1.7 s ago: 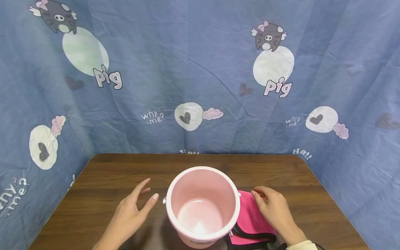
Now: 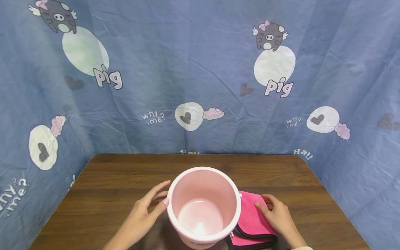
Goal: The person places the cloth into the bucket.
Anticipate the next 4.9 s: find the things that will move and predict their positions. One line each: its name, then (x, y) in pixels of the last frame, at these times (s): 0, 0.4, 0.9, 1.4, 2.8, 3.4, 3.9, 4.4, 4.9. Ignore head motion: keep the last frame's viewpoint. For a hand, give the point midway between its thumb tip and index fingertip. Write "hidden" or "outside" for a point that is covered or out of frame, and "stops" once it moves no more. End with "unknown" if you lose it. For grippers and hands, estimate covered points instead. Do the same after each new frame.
pink cloth with black trim: (252, 219) (252, 219) (252, 219) (252, 218) (253, 218) (256, 216) (261, 212) (266, 206) (270, 199)
right hand: (252, 199) (251, 202) (252, 202) (252, 201) (254, 200) (256, 195) (261, 190) (267, 184) (273, 178)

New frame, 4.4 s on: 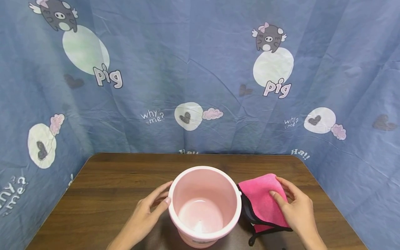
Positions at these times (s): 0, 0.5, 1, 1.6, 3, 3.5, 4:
pink cloth with black trim: (264, 204) (269, 197) (271, 188) (255, 179) (203, 188) (206, 197) (204, 206)
right hand: (266, 183) (271, 177) (278, 168) (258, 159) (204, 162) (203, 176) (195, 188)

